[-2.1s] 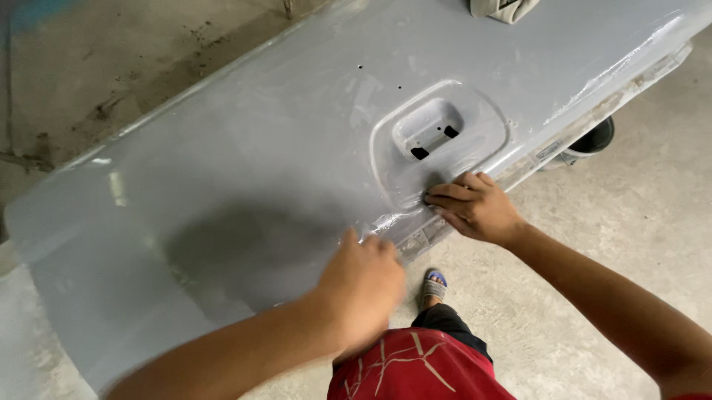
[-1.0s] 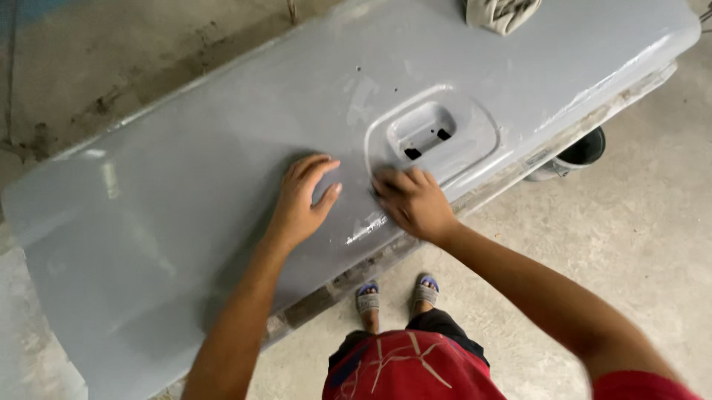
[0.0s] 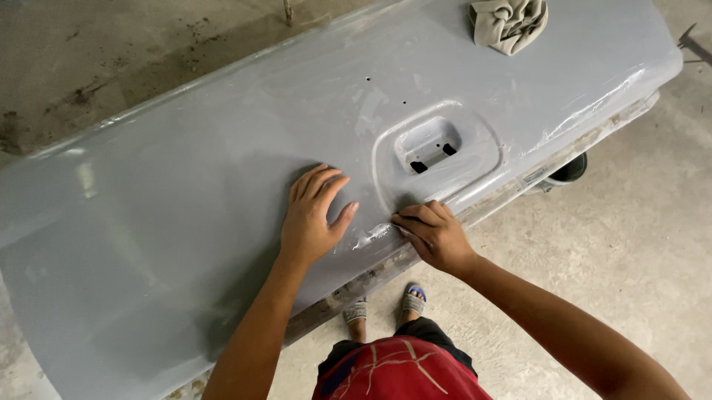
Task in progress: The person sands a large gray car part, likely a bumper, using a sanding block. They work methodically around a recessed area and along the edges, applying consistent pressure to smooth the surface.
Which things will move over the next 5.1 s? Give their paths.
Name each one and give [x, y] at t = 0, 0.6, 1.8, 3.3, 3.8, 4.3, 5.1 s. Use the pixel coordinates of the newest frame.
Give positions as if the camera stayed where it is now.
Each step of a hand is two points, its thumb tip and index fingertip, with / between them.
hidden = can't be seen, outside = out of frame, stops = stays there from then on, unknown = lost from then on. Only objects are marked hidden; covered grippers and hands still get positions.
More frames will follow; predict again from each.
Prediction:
dark folded sandpaper pad: [405, 219] [407, 219] [500, 213] [398, 185] [404, 189] [417, 220] [404, 202]
left hand: [353, 203]/[345, 178] [353, 205]/[344, 180] [401, 235]/[403, 207] [350, 173]/[343, 136] stops
right hand: [415, 231]/[406, 216] [400, 239]/[389, 218] [507, 229]/[499, 211] [390, 210]/[390, 167] [392, 212]/[390, 171] [398, 220]/[397, 186] [392, 215]/[390, 177]

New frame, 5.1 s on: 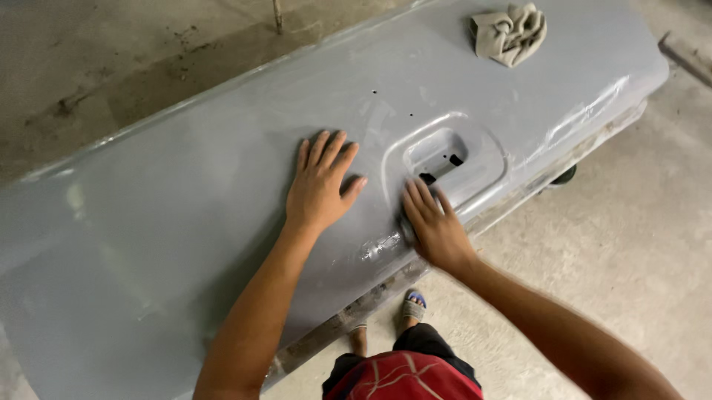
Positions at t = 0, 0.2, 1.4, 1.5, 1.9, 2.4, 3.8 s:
dark folded sandpaper pad: [416, 213] [409, 216] [435, 232] [405, 196] [396, 179] [412, 225] [409, 217]
right hand: [404, 226]/[401, 189] [399, 225]/[396, 188] [414, 232]/[411, 199] [401, 226]/[399, 183] [396, 214]/[394, 175] [398, 224]/[396, 190] [423, 231]/[413, 198]

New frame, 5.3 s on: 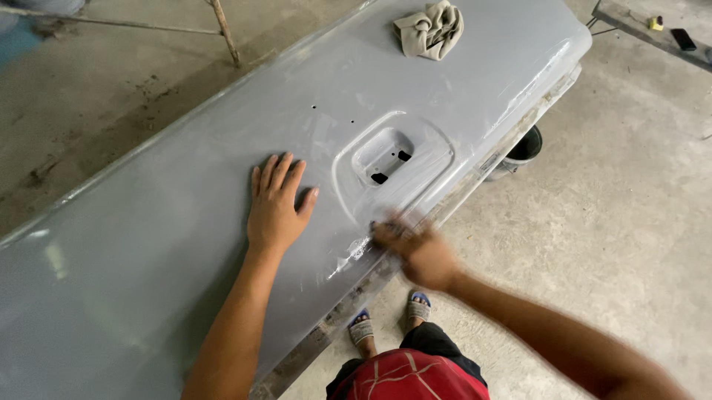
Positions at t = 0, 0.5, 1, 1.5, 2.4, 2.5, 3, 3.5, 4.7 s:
dark folded sandpaper pad: [385, 234] [370, 236] [433, 242] [493, 253] [372, 209] [380, 222] [344, 184] [362, 218] [350, 208]
left hand: [316, 189]/[302, 161] [315, 189]/[300, 162] [377, 247]/[379, 214] [392, 241]/[362, 199] [382, 216]/[374, 184] [383, 214]/[370, 183] [373, 195]/[344, 176] [381, 210]/[355, 188] [371, 200]/[339, 184]
right hand: [402, 234]/[379, 216] [367, 243]/[350, 214] [441, 251]/[431, 224] [500, 255]/[488, 246] [400, 126]/[396, 104] [393, 136]/[388, 105] [381, 143]/[374, 112] stops

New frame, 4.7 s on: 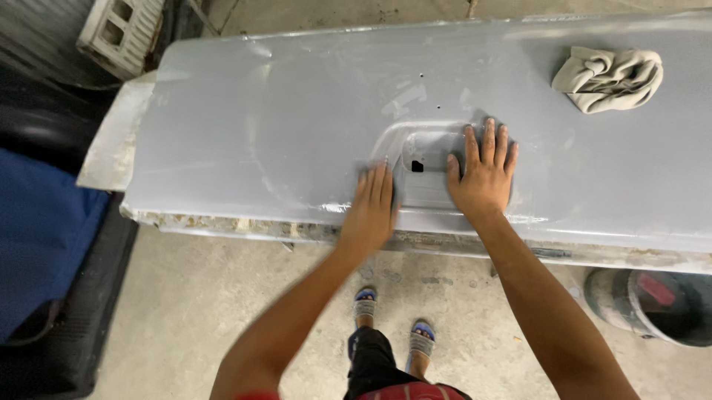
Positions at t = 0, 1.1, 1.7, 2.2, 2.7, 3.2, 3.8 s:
dark folded sandpaper pad: [380, 187] [413, 181] [368, 178] [398, 190] [461, 185] [470, 169] [489, 163]
left hand: [403, 197]/[389, 162] [418, 201]/[425, 190] [365, 208]/[395, 199] [403, 223]/[433, 203] [468, 212]/[485, 175] [479, 198]/[485, 157] [502, 194]/[493, 157]
right hand: [454, 158]/[473, 126] [524, 150]/[545, 117] [521, 153]/[541, 122] [527, 154]/[545, 127] [526, 155]/[541, 127] stops

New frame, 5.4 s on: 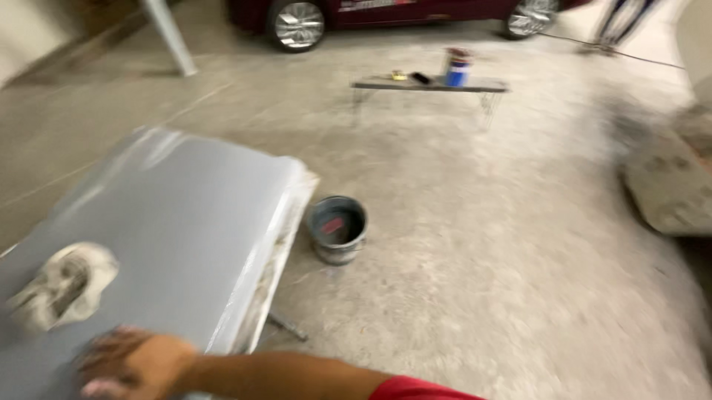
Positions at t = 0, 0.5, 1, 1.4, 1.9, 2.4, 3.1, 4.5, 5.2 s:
dark folded sandpaper pad: hidden hidden [173, 397] outside [104, 369] [139, 388] [164, 377] [164, 392] [134, 375]
right hand: [102, 376]/[93, 360] [138, 344]/[119, 318] [150, 324]/[145, 311] [124, 328]/[111, 316] [125, 325]/[116, 309] [125, 324]/[115, 308] [125, 328]/[118, 309] [121, 336]/[114, 315] [120, 329]/[111, 314]

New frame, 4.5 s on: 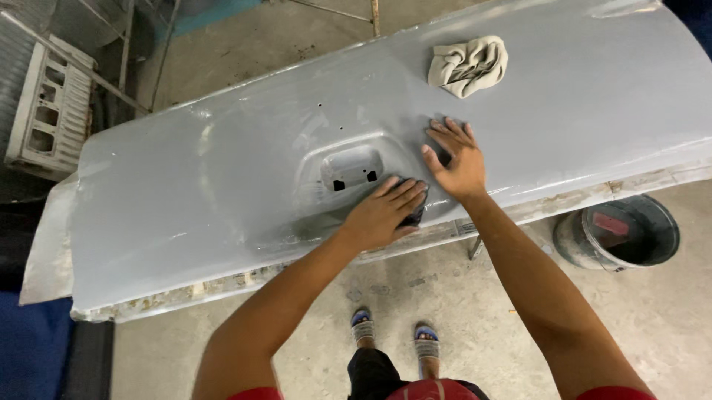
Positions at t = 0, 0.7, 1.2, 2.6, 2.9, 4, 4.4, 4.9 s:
dark folded sandpaper pad: [409, 207] [404, 180] [450, 222] [431, 193] [399, 145] [407, 150] [380, 148] [392, 149]
left hand: [397, 239]/[405, 200] [423, 185]/[406, 156] [440, 233]/[428, 199] [292, 166]/[267, 144] [291, 165]/[266, 144] [292, 168]/[270, 146] stops
right hand: [422, 149]/[428, 132] [428, 144]/[428, 129] [466, 195]/[439, 205] [426, 196]/[419, 177] [407, 173]/[398, 153] [420, 184]/[405, 162] [397, 173]/[380, 155] [372, 159]/[366, 148]

